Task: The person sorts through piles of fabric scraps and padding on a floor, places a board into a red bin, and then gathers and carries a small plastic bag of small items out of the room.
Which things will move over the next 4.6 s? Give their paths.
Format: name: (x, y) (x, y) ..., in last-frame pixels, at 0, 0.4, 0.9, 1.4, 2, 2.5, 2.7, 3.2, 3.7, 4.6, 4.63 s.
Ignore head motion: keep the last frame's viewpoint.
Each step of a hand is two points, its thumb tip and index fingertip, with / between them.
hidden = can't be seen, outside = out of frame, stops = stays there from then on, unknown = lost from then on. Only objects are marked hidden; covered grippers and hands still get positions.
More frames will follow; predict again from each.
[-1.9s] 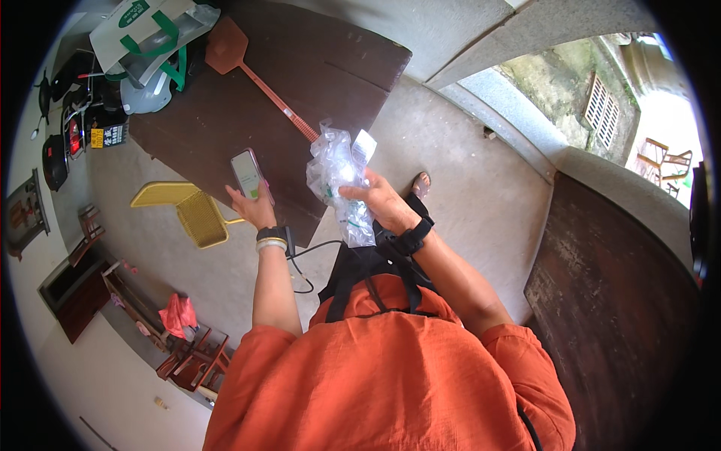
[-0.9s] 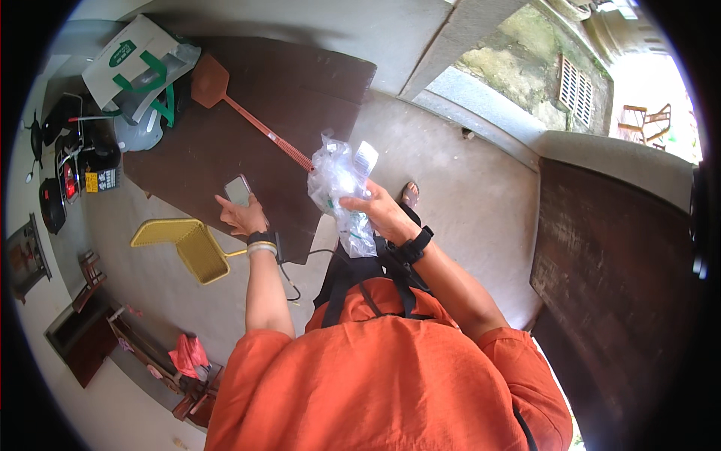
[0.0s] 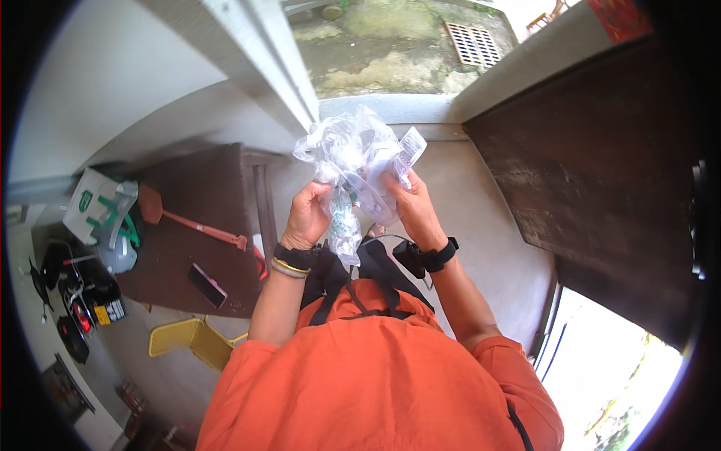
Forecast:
clear plastic bag of small items: (353, 175) (444, 152) (524, 151) (546, 280) (521, 354) (517, 391) (504, 399) (446, 442) outside outside outside
left hand: (319, 182)/(336, 173) (409, 146)/(424, 146) (501, 129)/(511, 142) (552, 276)/(549, 277) (533, 341)/(530, 343) (525, 389)/(519, 390) (513, 398)/(507, 399) (458, 439)/(454, 438) outside outside outside
right hand: (383, 174)/(376, 162) (463, 168)/(464, 155) (533, 178)/(533, 175) (533, 295)/(536, 291) (515, 373)/(515, 371) (506, 394)/(502, 404) (494, 403)/(487, 409) (430, 447)/(432, 446) outside outside outside

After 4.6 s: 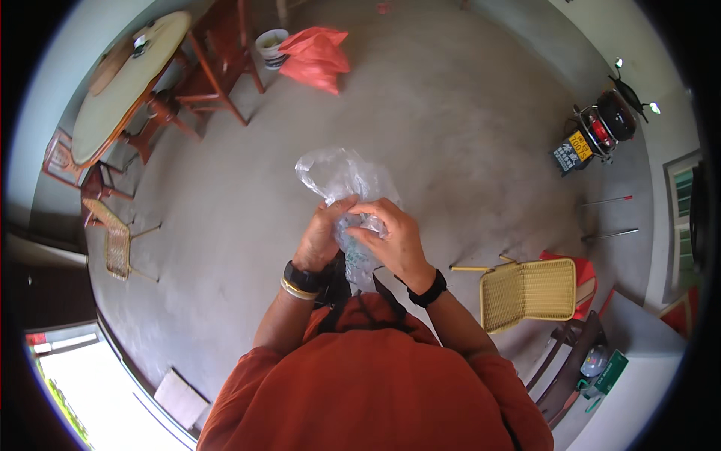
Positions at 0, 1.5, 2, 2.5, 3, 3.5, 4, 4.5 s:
clear plastic bag of small items: (351, 203) outside outside outside outside outside outside outside
left hand: (348, 197)/(358, 192) outside outside outside outside outside outside outside
right hand: (351, 226)/(362, 210) outside outside outside outside outside outside outside

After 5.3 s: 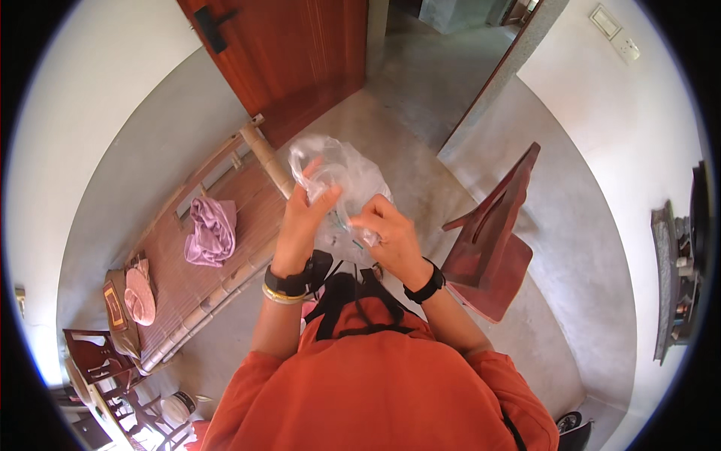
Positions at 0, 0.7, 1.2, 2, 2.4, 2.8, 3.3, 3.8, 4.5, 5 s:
clear plastic bag of small items: (344, 197) (389, 18) outside outside outside outside outside outside outside outside
left hand: (334, 186)/(326, 160) (365, 8)/(368, 9) outside outside outside outside outside outside outside outside
right hand: (359, 230)/(353, 219) (433, 21)/(431, 23) outside outside outside outside outside outside outside outside

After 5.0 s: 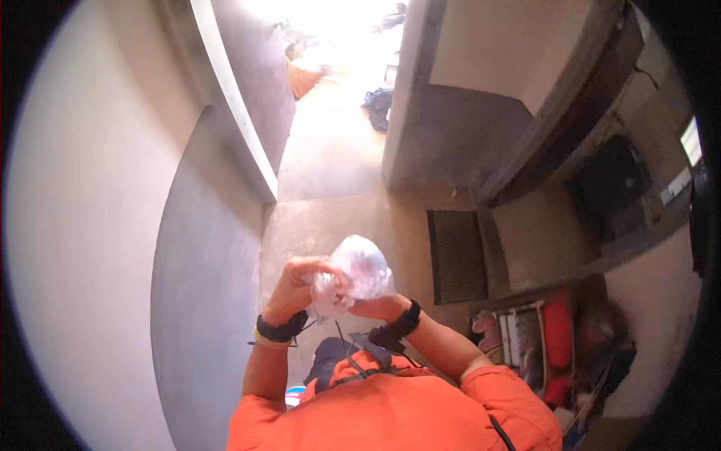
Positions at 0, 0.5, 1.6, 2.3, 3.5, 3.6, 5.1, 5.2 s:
clear plastic bag of small items: (354, 275) (313, 113) (312, 23) (331, 6) outside outside outside outside
left hand: (338, 287)/(342, 276) (301, 117)/(301, 109) (311, 20)/(313, 19) (331, 5)/(330, 3) outside outside outside outside
right hand: (351, 275)/(336, 270) (314, 116)/(306, 114) (312, 22)/(312, 20) (335, 4)/(335, 3) outside outside outside outside

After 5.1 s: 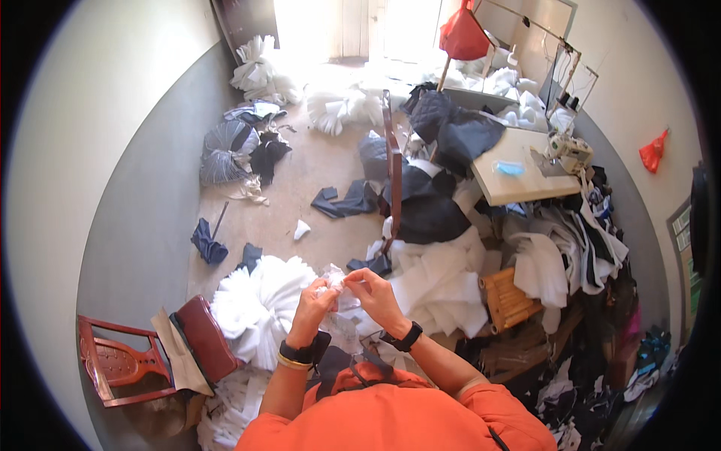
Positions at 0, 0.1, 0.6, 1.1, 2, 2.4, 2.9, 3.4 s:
clear plastic bag of small items: (337, 299) (335, 278) (307, 176) (296, 131) (307, 73) (304, 62) (310, 58) (316, 56)
left hand: (338, 286)/(340, 289) (335, 264)/(336, 270) (306, 158)/(309, 168) (289, 118)/(296, 121) (306, 63)/(307, 67) (305, 54)/(309, 57) (314, 53)/(315, 55) (321, 49)/(322, 51)
right hand: (349, 282)/(350, 275) (346, 260)/(346, 255) (316, 163)/(319, 163) (302, 118)/(302, 120) (314, 70)/(314, 71) (312, 59)/(314, 60) (317, 53)/(318, 55) (322, 52)/(323, 53)

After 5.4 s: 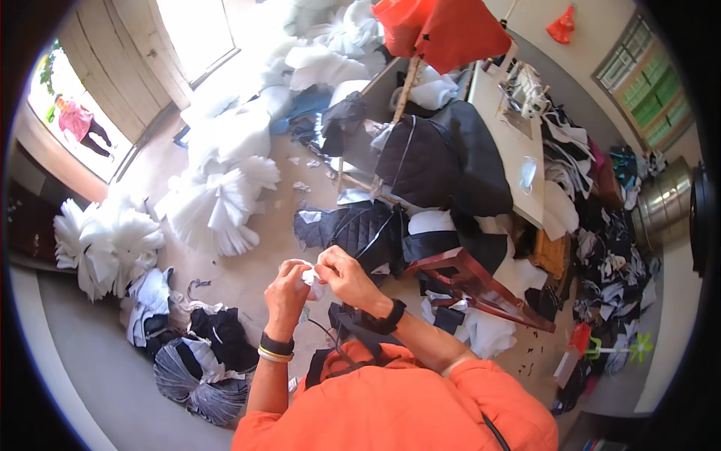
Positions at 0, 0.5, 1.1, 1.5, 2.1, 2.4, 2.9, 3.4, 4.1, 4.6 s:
clear plastic bag of small items: (312, 281) (373, 317) (532, 342) (571, 333) (524, 238) (510, 168) (503, 150) stops
left hand: (306, 280)/(308, 266) (393, 310)/(392, 265) (548, 329)/(552, 305) (557, 298)/(558, 287) (546, 272)/(545, 265) (545, 305)/(544, 297) (564, 312)/(563, 307) (570, 326)/(570, 321) (604, 316)/(603, 314) (622, 304)/(620, 302)
right hand: (318, 266)/(321, 269) (404, 302)/(400, 307) (567, 344)/(574, 330) (597, 324)/(599, 311) (547, 227)/(548, 216) (539, 164)/(542, 155) (526, 256)/(522, 255) (538, 346)/(533, 346) (564, 352)/(559, 351) (594, 325)/(592, 325)

